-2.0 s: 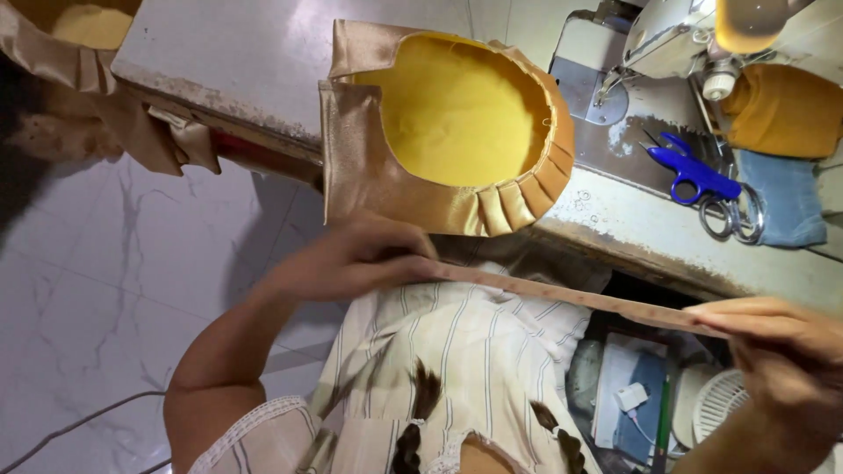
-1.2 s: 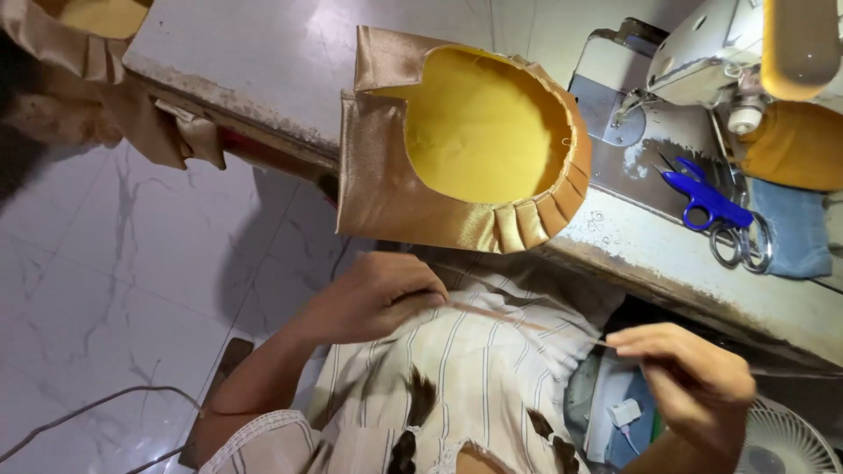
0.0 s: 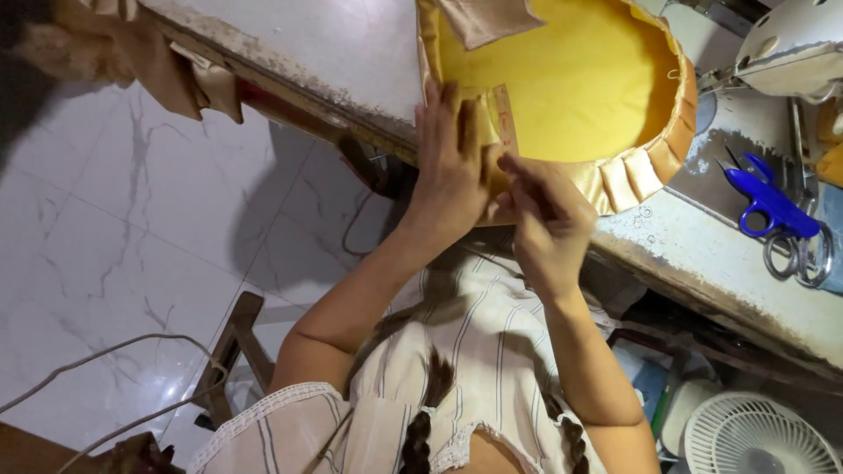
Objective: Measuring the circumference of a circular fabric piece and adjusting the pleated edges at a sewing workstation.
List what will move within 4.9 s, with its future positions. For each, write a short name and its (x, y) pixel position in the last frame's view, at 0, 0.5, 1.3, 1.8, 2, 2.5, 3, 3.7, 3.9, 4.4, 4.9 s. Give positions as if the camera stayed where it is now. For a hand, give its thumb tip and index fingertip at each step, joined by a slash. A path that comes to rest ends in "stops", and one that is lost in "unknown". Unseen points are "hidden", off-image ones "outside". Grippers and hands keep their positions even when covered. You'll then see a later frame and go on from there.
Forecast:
pink measuring tape: (504, 132) (490, 127) (489, 130) (491, 130) (489, 124) (483, 114) (483, 121) (481, 123) (480, 124) (485, 102) (491, 127)
round pleated gold satin piece with yellow lining: (553, 92) (554, 91) (555, 91) (559, 92) (562, 93) (560, 98) (562, 98) (564, 101) (562, 103) (567, 85) (569, 87)
left hand: (501, 150)/(475, 95) (467, 97)/(458, 91) (465, 96)/(488, 81) (467, 92)/(482, 89) (461, 96)/(482, 90) (439, 108)/(457, 93) (438, 115)/(487, 92) (435, 121)/(488, 89) (438, 132)/(482, 94) (480, 127)/(490, 131) (470, 137)/(483, 134)
right hand: (520, 188)/(506, 166) (501, 166)/(489, 147) (507, 168)/(491, 140) (499, 182)/(491, 135) (487, 185)/(490, 129) (472, 174)/(485, 131) (486, 173)/(485, 128) (485, 174)/(485, 141) (487, 174)/(484, 158) (482, 162)/(479, 152) (506, 180)/(494, 147)

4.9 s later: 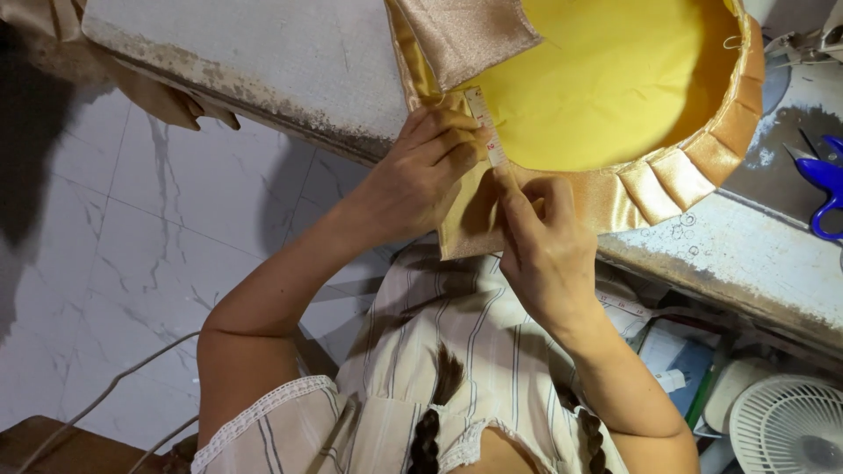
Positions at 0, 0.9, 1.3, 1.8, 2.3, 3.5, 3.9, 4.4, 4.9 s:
pink measuring tape: (493, 145) (496, 153) (499, 153) (519, 176) (509, 157) (522, 165) (528, 165) (530, 169) (616, 292)
round pleated gold satin piece with yellow lining: (586, 92) (584, 93) (584, 94) (584, 95) (578, 94) (580, 98) (571, 89) (568, 90) (556, 83)
left hand: (468, 160)/(483, 155) (446, 116)/(474, 137) (459, 136)/(479, 139) (489, 167)/(501, 156) (486, 201)/(513, 171) (492, 204)/(518, 173) (504, 189)/(517, 170) (481, 199)/(507, 181) (513, 182)/(550, 173)
right hand: (513, 203)/(498, 168) (517, 219)/(500, 167) (518, 189)/(512, 156) (538, 181)/(518, 173) (564, 190)/(562, 161) (604, 184)/(596, 164) (590, 164)/(585, 162) (576, 171)/(591, 174) (570, 179)/(585, 167)

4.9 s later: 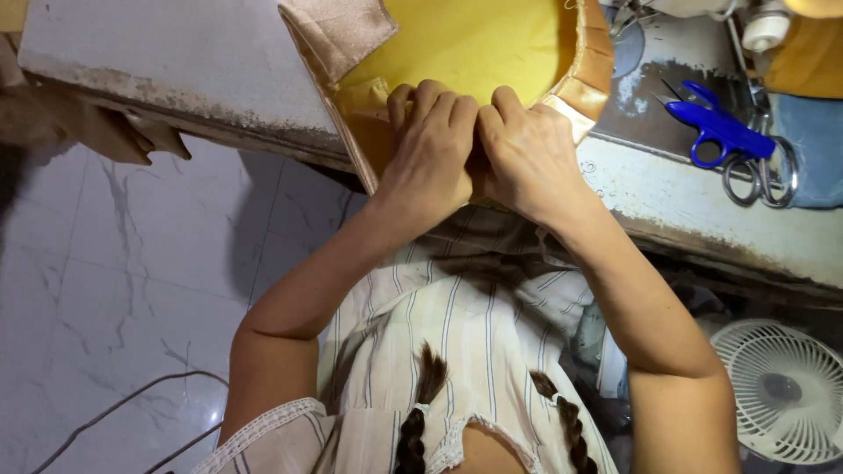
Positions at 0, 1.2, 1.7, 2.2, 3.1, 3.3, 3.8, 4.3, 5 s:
pink measuring tape: (543, 241) (433, 151) (425, 144) (434, 144) (443, 140) (436, 145) (429, 146) (532, 219) (421, 111)
round pleated gold satin piece with yellow lining: (454, 63) (398, 97) (396, 93) (396, 84) (375, 70) (374, 72) (373, 72) (374, 70) (367, 48)
left hand: (436, 154)/(462, 138) (390, 166)/(395, 149) (388, 151)/(380, 133) (410, 160)/(424, 115) (405, 146)/(419, 147) (396, 143)/(413, 150) (375, 146)/(400, 151) (435, 150)/(433, 138) (371, 128)/(391, 118)
right hand: (490, 150)/(497, 135) (478, 143)/(477, 141) (470, 149)/(468, 151) (477, 147)/(472, 153) (484, 124)/(467, 126) (474, 136)/(463, 139) (484, 141)/(461, 147) (476, 148)/(469, 147) (471, 103)/(440, 93)

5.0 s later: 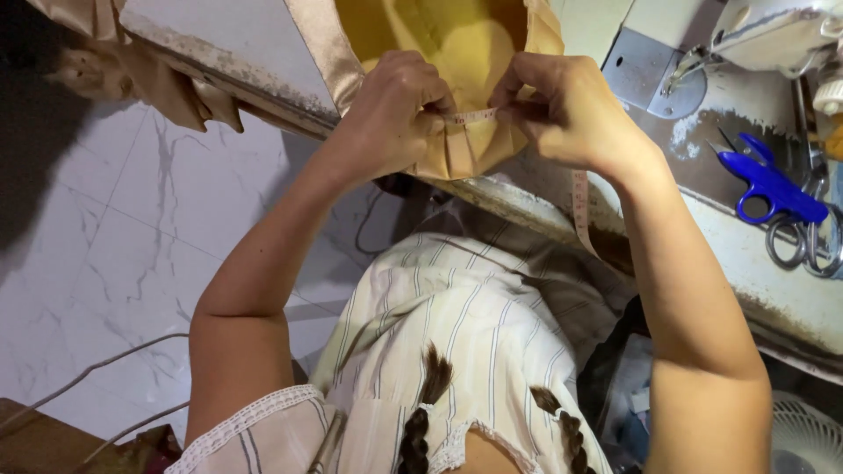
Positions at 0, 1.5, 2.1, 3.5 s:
pink measuring tape: (474, 117) (520, 50) stops
round pleated gold satin piece with yellow lining: (435, 50) outside stops
left hand: (422, 126)/(443, 120) (466, 54)/(482, 43) (455, 46)/(485, 45) (482, 54)/(494, 47)
right hand: (524, 117)/(497, 103) (541, 45)/(551, 37) (546, 46)/(546, 36) (555, 45)/(546, 35)

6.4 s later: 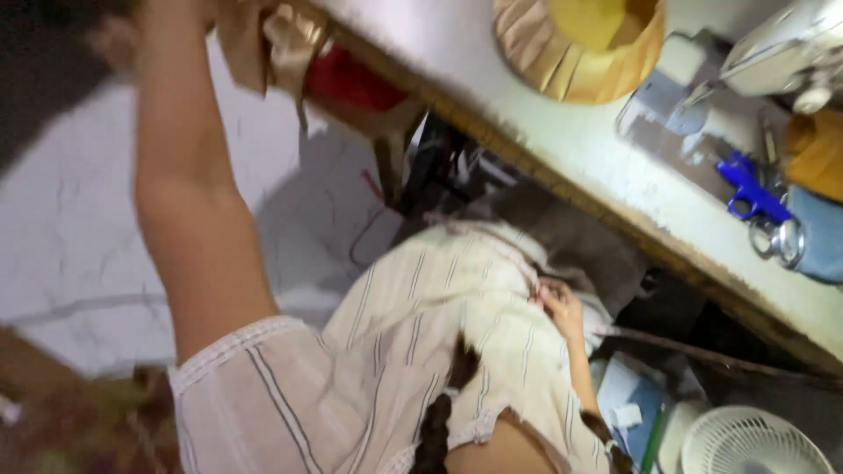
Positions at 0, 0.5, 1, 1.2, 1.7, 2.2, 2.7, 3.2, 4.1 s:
pink measuring tape: (533, 270) (518, 279) (529, 270) (563, 270) stops
round pleated gold satin piece with yellow lining: (582, 29) (582, 29) (582, 29) (582, 29) (582, 29) (618, 11) (624, 71) (685, 74) (685, 74)
pleated gold satin piece with tan lining: hidden outside outside (482, 60) (479, 111) (473, 166) (499, 190) (506, 199) (520, 203)
left hand: (255, 47)/(253, 2) outside outside (551, 123)/(552, 119) (472, 82)/(483, 20) (473, 83)/(475, 72) (510, 39)/outside (534, 53)/(531, 60) (545, 77)/(544, 85)
right hand: (541, 286)/(541, 277) (526, 285)/(522, 280) (545, 284)/(538, 270) (602, 215)/(596, 197) (575, 111)/(550, 44) (551, 44)/(550, 12) (618, 168)/(589, 151) (594, 95)/(595, 64) (577, 92)/(579, 63)

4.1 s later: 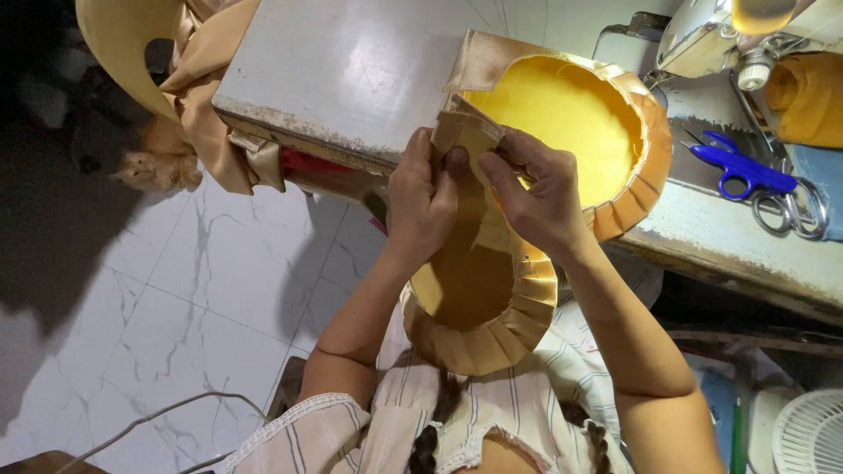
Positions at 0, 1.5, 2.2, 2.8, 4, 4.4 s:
left hand: (450, 152)/(452, 158) (453, 142)/(480, 129) (443, 152)/(479, 141) (450, 147)/(474, 144) (467, 155)/(475, 155) (484, 206)/(512, 182)
right hand: (487, 153)/(478, 129) (477, 185)/(499, 181) (475, 187)/(484, 196) (487, 206)/(499, 196) (498, 205)/(498, 206) (509, 210)/(500, 210)

